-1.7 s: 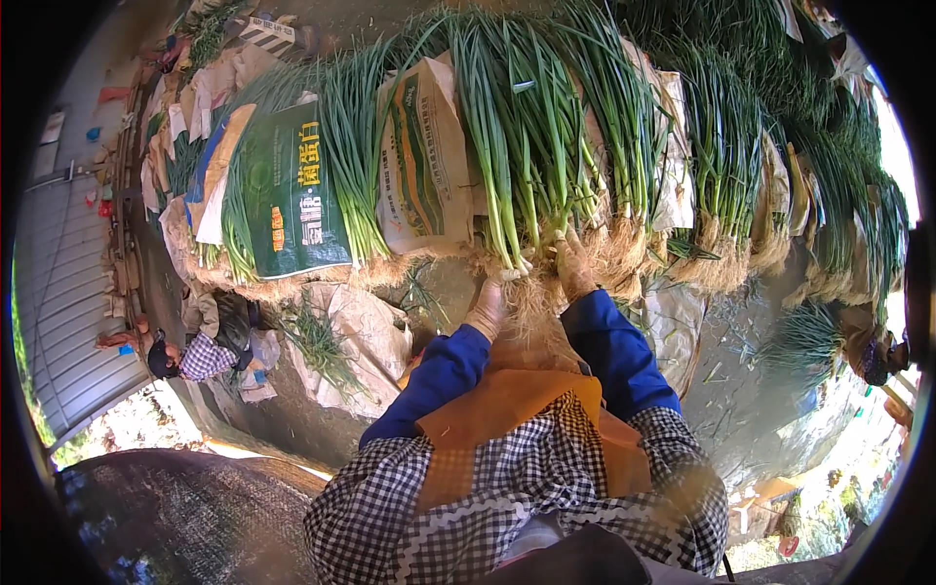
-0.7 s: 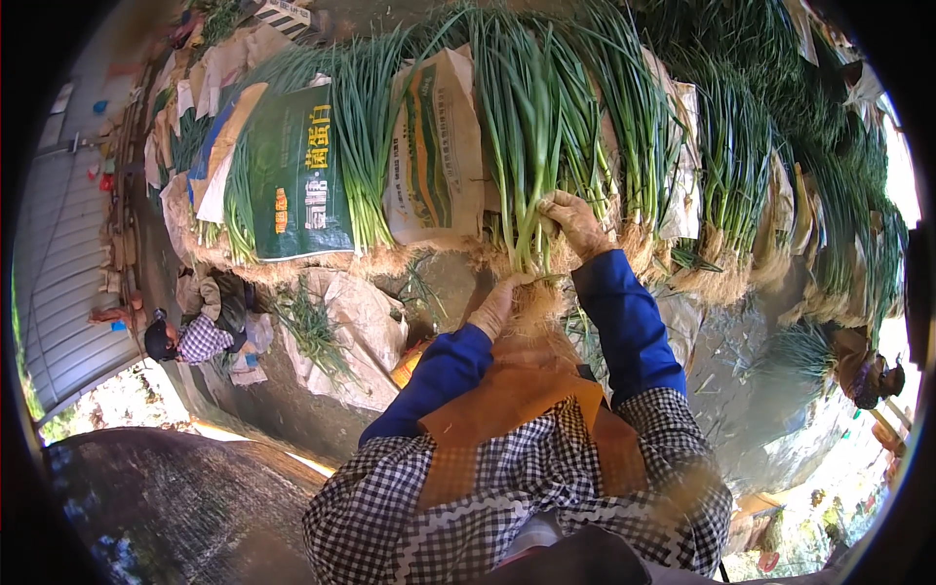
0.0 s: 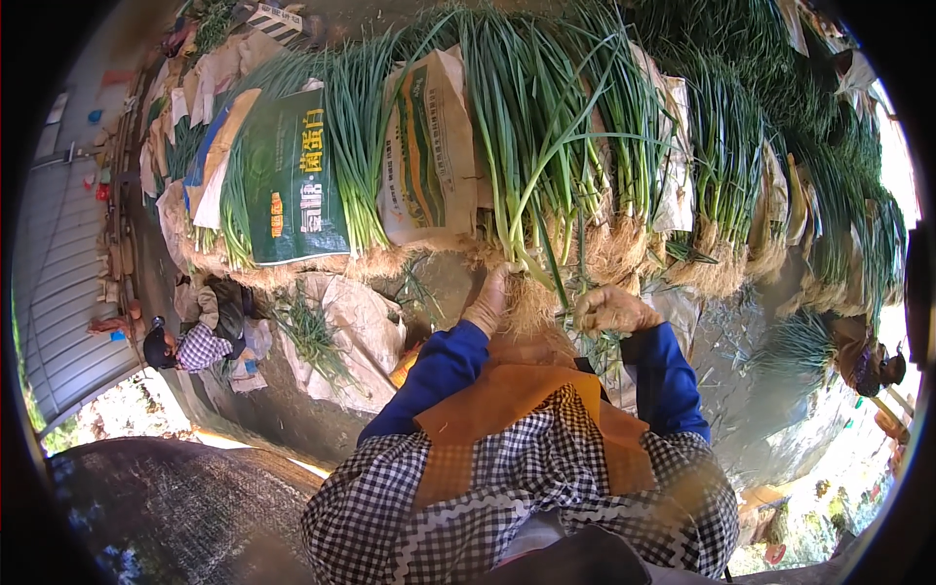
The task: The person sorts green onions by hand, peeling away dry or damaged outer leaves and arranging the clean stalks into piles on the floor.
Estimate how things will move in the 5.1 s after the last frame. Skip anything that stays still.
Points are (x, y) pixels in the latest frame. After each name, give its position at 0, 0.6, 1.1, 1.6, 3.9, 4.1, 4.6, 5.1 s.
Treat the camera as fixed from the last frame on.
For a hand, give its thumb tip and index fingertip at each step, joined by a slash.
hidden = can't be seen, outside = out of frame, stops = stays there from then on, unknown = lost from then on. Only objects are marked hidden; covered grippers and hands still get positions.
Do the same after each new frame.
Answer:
left hand: (508, 263)/(519, 264) (500, 261)/(512, 260) (532, 273)/(529, 256) (530, 273)/(540, 272) (514, 261)/(520, 254) (531, 262)/(534, 254) stops
right hand: (579, 305)/(581, 307) (584, 359)/(590, 360) (511, 198)/(521, 192) (511, 197)/(522, 191) (575, 281)/(584, 268) (547, 195)/(562, 205) (602, 320)/(609, 305) (581, 312)/(579, 311)

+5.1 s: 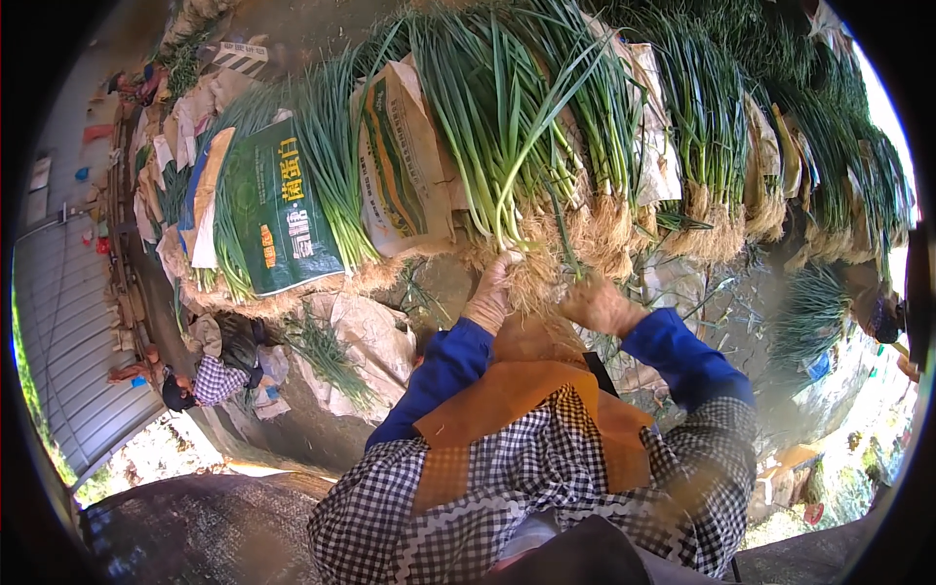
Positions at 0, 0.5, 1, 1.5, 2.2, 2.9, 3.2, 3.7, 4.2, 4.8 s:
bunch of green onions: (494, 164) (489, 162) (492, 164) (481, 165) (518, 173) (513, 133) (487, 138) (513, 163) (490, 174) (502, 178)
left hand: (514, 253)/(522, 250) (501, 252)/(510, 248) (502, 249)/(513, 243) (498, 255)/(503, 250) (530, 217)/(550, 222) (531, 158)/(539, 166) (498, 171)/(509, 166) (492, 276)/(481, 265) (476, 278)/(462, 257) (493, 289)/(479, 260)
right hand: (572, 300)/(570, 299) (515, 261)/(509, 247) (524, 252)/(525, 240) (590, 300)/(593, 284) (560, 261)/(546, 253) (628, 339)/(628, 319) (580, 352)/(573, 349) (500, 250)/(501, 214) (632, 293)/(633, 285) (583, 255)/(591, 256)

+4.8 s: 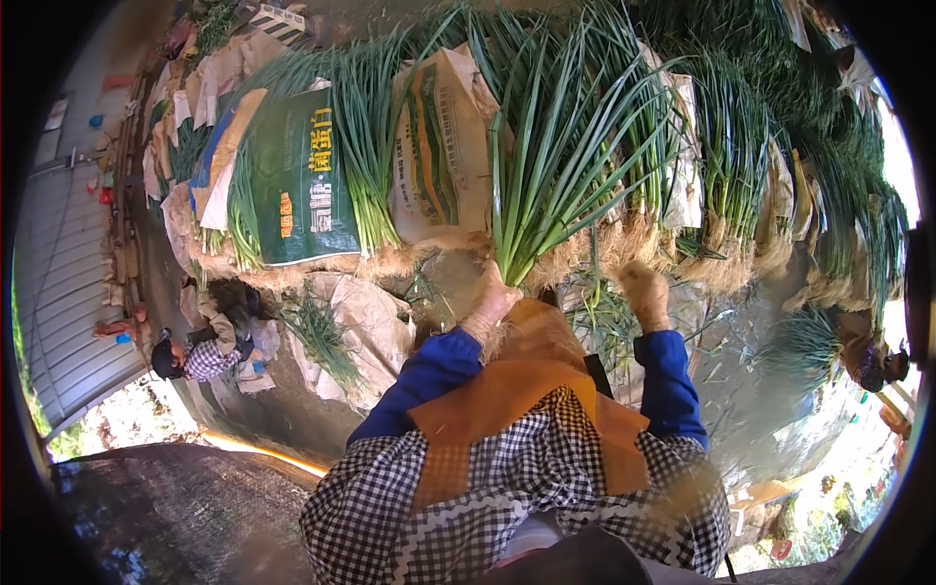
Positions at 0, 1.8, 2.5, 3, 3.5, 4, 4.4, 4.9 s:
bunch of green onions: (548, 183) (330, 118) (380, 140) (377, 153) stops
bunch of green onions: hidden hidden (555, 158) (564, 177) (556, 184) (565, 188) (564, 194) (580, 198)
left hand: (518, 290)/(507, 259) (348, 171)/(357, 145) (404, 213)/(384, 198) (566, 281)/(574, 279) (568, 274)/(573, 270) (577, 292)/(579, 287) (570, 289)/(576, 285) (582, 302)/(585, 277)
right hand: (610, 268)/(617, 271) (634, 371)/(632, 371) (618, 221)/(629, 217) (596, 257)/(592, 259) (630, 300)/(620, 310) (567, 229)/(564, 222) (636, 314)/(633, 317) (583, 238)/(588, 233)

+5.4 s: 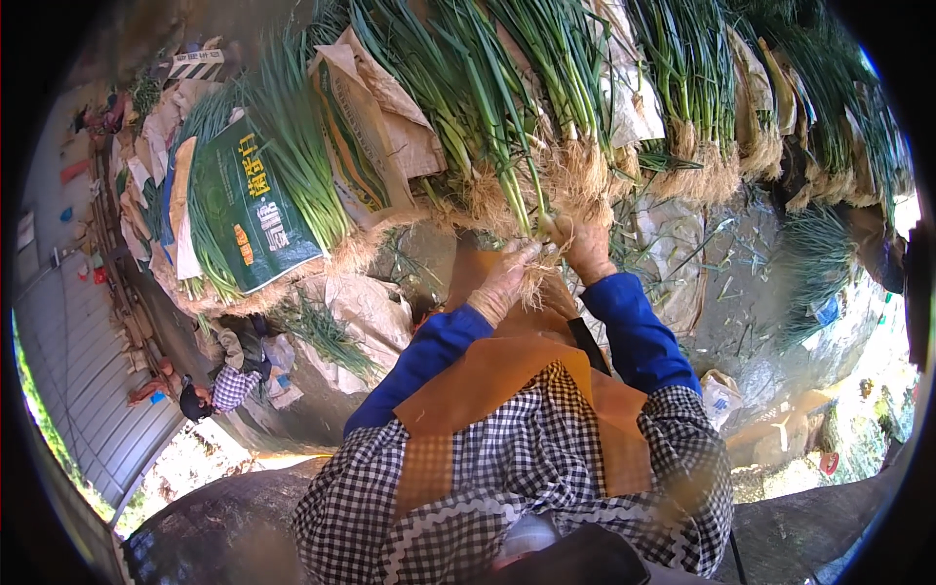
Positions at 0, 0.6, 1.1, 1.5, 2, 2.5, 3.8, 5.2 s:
bunch of green onions: (500, 146) (505, 144) (495, 129) (488, 129) (479, 133) (472, 129) (464, 136) (424, 135)
left hand: (535, 244)/(536, 238) (523, 257)/(524, 244) (514, 250)/(508, 235) (502, 256)/(487, 234) (498, 250)/(494, 234) (496, 244)/(505, 241) (517, 241)/(523, 240) (435, 239)/(451, 242)
right hand: (544, 226)/(558, 232) (503, 180)/(506, 146) (671, 289)/(670, 289) (478, 174)/(502, 167) (627, 290)/(627, 290) (499, 221)/(495, 222) (523, 238)/(534, 240) (579, 258)/(582, 257)

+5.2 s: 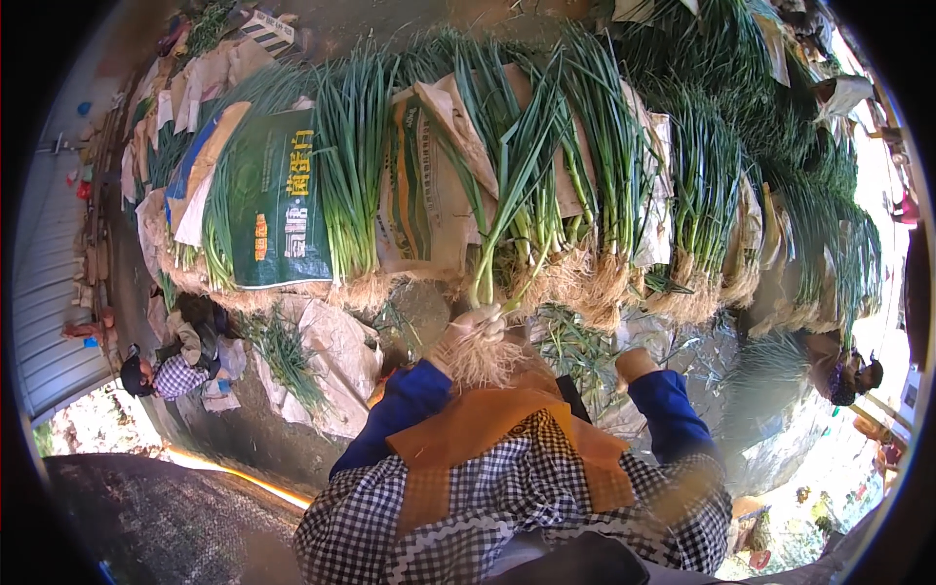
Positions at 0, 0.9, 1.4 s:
bunch of green onions: (505, 212) (518, 232) (516, 246)
left hand: (487, 307)/(500, 313) (554, 330)/(557, 330) (544, 342)/(552, 340)
right hand: (587, 351)/(586, 351) (560, 315)/(564, 317) (578, 319)/(566, 319)

